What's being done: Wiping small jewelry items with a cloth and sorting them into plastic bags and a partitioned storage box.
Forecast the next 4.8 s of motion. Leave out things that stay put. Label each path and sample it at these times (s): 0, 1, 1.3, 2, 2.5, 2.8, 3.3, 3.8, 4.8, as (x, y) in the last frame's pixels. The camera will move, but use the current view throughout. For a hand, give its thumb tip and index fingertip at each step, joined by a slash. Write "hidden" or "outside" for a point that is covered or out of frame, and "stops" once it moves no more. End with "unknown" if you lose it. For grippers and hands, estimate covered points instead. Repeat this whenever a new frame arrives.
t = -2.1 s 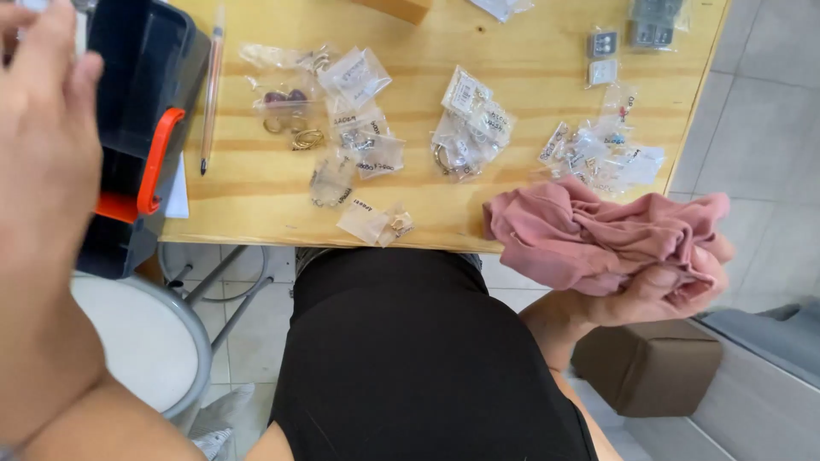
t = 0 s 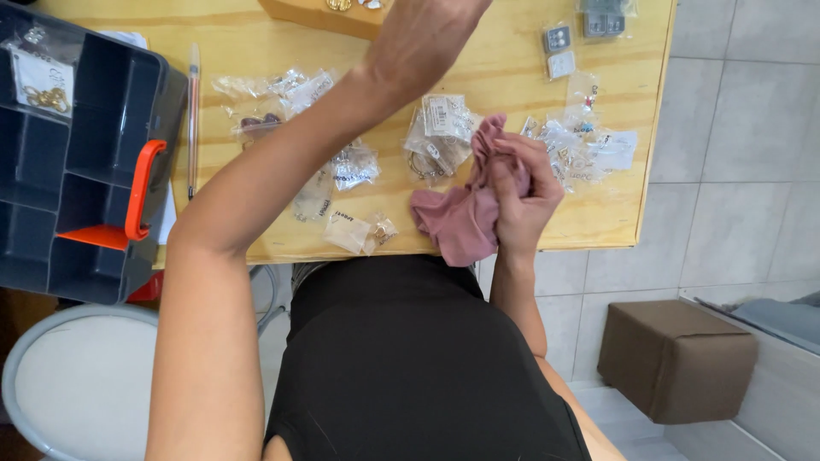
pink cloth: (468, 205) (437, 179) (463, 182) (476, 185) (473, 160) (466, 102) (425, 198) (430, 187) (430, 187)
small bag with printed card: hidden (385, 11) (407, 18) (437, 27) (397, 112) (365, 110) (304, 106) (369, 155) (376, 185)
clear bag with black lettering: hidden hidden hidden (478, 24) (465, 44) (442, 56) (402, 77) (475, 136) hidden
left hand: (446, 4)/outside outside outside (469, 25)/(463, 27) (441, 88)/(452, 40) (444, 131)/(477, 53) (322, 52)/(371, 49) (334, 109)/(402, 65) (366, 162)/(383, 151)
right hand: (497, 158)/(498, 146) (414, 160)/(412, 154) (482, 150)/(486, 144) (511, 154)/(515, 147) (496, 134)/(515, 108) (440, 139)/(437, 108) (418, 162)/(416, 146) (484, 130)/(489, 130) (377, 162)/(409, 114)

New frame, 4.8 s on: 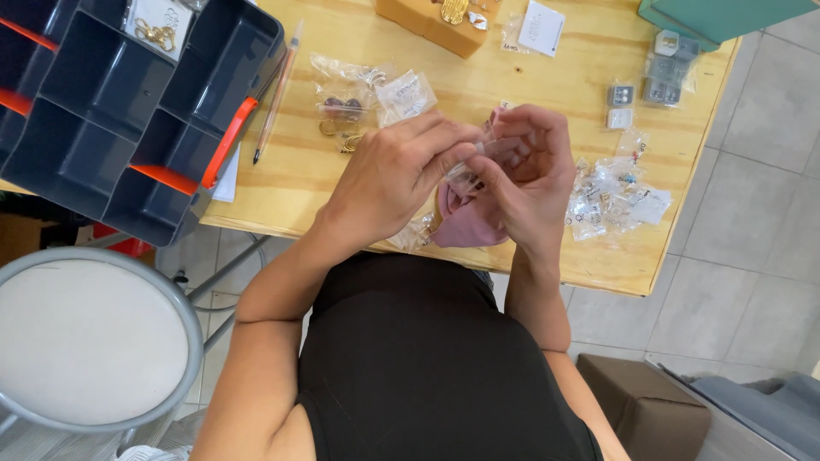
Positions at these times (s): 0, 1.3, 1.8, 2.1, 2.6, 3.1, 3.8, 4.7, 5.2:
pink cloth: (468, 215) (468, 215) (468, 215) (468, 215) (468, 215) (468, 215) (468, 215) (468, 215) (482, 197)
small clear zip bag: (511, 32) (511, 32) (511, 32) (511, 32) (534, 45) (490, 180) (491, 203) (478, 231) (386, 149)
right hand: (466, 152)/(508, 116) (542, 166)/(554, 143) (540, 158)/(549, 140) (602, 95)/(601, 94) (514, 68)/(525, 25) (476, 190)/(493, 163) (498, 211)/(502, 209) (490, 233)/(491, 232) (475, 199)/(494, 161)

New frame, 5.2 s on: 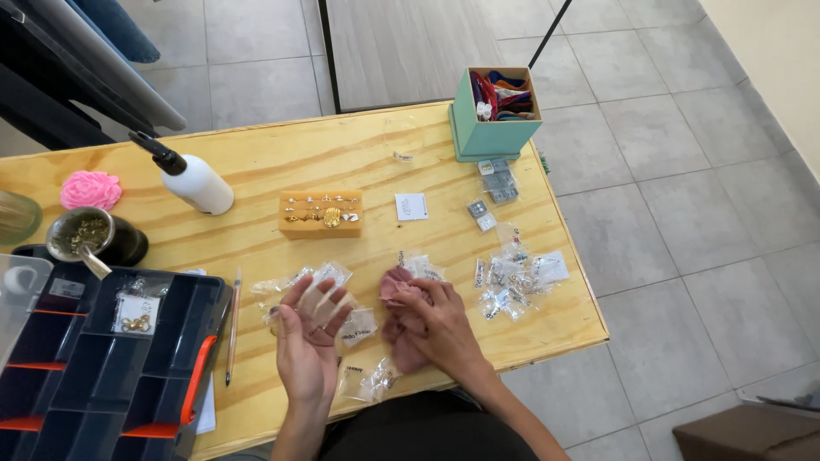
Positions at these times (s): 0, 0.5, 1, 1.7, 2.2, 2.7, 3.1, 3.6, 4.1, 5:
pink cloth: (405, 320) (385, 312) (461, 270) (418, 303) (418, 305) (491, 322) (560, 363) (490, 335) (412, 303) (418, 324)
small clear zip bag: (311, 320) (348, 319) (393, 318) hidden hidden hidden hidden hidden hidden hidden
clear bag with black lettering: (418, 264) (418, 264) (418, 264) (418, 264) (418, 264) (418, 264) (415, 252) (400, 259) (304, 292) (86, 367)
left hand: (283, 307)/(307, 280) (353, 323)/(394, 321) (390, 323)/(385, 278) unknown
right hand: (404, 324)/(397, 291) (376, 334)/(381, 309) (447, 268)/(459, 250) (405, 302)/(407, 286) (402, 302)/(402, 284) (481, 289)/(462, 301) (630, 352)/(593, 331) (517, 327)/(531, 303) (394, 328)/(399, 320) (402, 319)/(406, 312)

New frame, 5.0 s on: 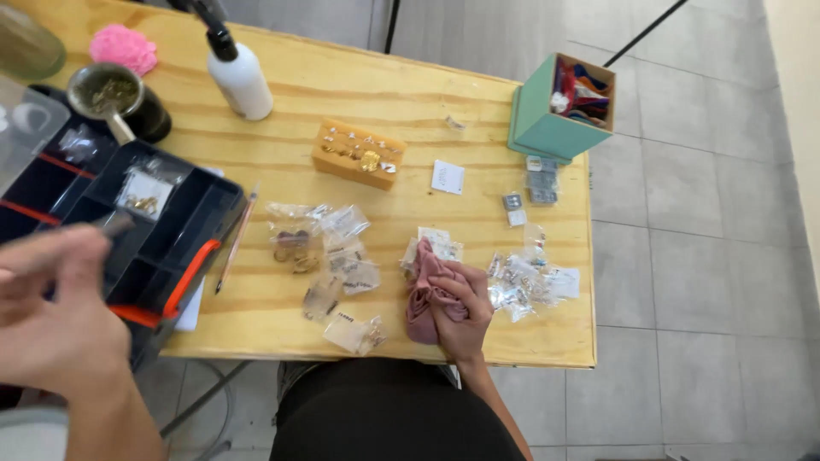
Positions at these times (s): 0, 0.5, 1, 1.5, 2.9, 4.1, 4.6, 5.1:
pink cloth: (433, 295) (424, 291) (430, 290) (474, 316) (443, 212) (464, 292) (471, 297) (593, 419)
bag with white square card: (447, 177) (447, 177) (447, 177) (447, 177) (414, 249) hidden hidden hidden
right hand: (424, 285)/(432, 279) (421, 277)/(428, 276) (429, 278)/(437, 278) (492, 325)/(506, 333) (426, 234)/(428, 213) (497, 276)/(503, 264) (505, 283)/(512, 273) (693, 415)/(692, 407)

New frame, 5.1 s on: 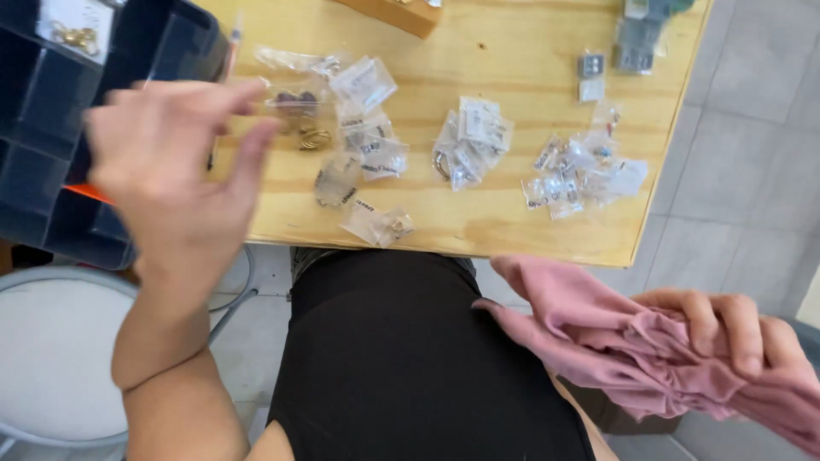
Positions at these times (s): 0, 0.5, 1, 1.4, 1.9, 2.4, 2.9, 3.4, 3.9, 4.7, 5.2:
pink cloth: (641, 352) (617, 349) (571, 232) (491, 207) (536, 221) (488, 167) (526, 100) (464, 214) (464, 195) stops
jewelry bag with white label: (478, 119) (478, 119) (478, 119) (482, 98) (468, 133) (464, 144) (460, 154) (456, 165) (483, 40) (472, 33) (472, 33)
labeled bag of silver jewelry: (498, 133) (498, 133) (498, 133) (498, 133) (498, 133) (498, 133) (498, 133) (498, 133) (498, 133) (507, 125) (411, 146)
left hand: (274, 109)/(254, 87) (456, 191)/(505, 169) (478, 95)/(498, 59) (480, 113)/(489, 70) (472, 120)/(492, 100) (454, 142)/(544, 93) (436, 100)/(545, 88) (454, 154)/(462, 133) (411, 159)/(409, 153) (442, 150)/(446, 137) (400, 107)/(444, 84)
right hand: (770, 372)/(785, 372) (720, 394)/(736, 399) (617, 227)/(632, 211) (483, 193)/(482, 185) (558, 213)/(568, 197) (476, 174)/(476, 161) (493, 139)/(492, 114) (440, 206)/(462, 154) (480, 29)/(494, 25) (515, 125)/(524, 106) (422, 227)/(446, 158)

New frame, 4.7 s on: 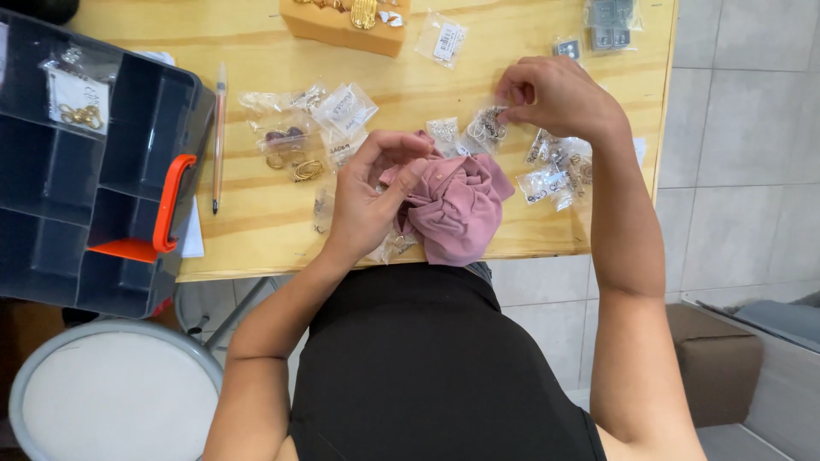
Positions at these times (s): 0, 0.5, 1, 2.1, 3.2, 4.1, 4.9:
pink cloth: (451, 205) (451, 205) (426, 174) (438, 221) (438, 221) (492, 228) (426, 204)
labeled bag of silver jewelry: (487, 125) (381, 164) hidden (458, 35) (436, 44) stops
clear bag of silver beads: (443, 133) (443, 133) (443, 133) (443, 133) (466, 100) (397, 134) (412, 132)
left hand: (421, 161)/(424, 148) (375, 127)/(416, 98) (380, 137)/(456, 98) (382, 173)/(392, 119) (376, 153)/(373, 125) (375, 119)/(397, 82) (387, 135)/(398, 83)
right hand: (501, 123)/(506, 103) (419, 237)/(431, 167) (419, 187)/(421, 171) (477, 12)/(473, 22) (445, 111)/(445, 106) (481, 231)/(497, 201) (433, 199)/(423, 183)

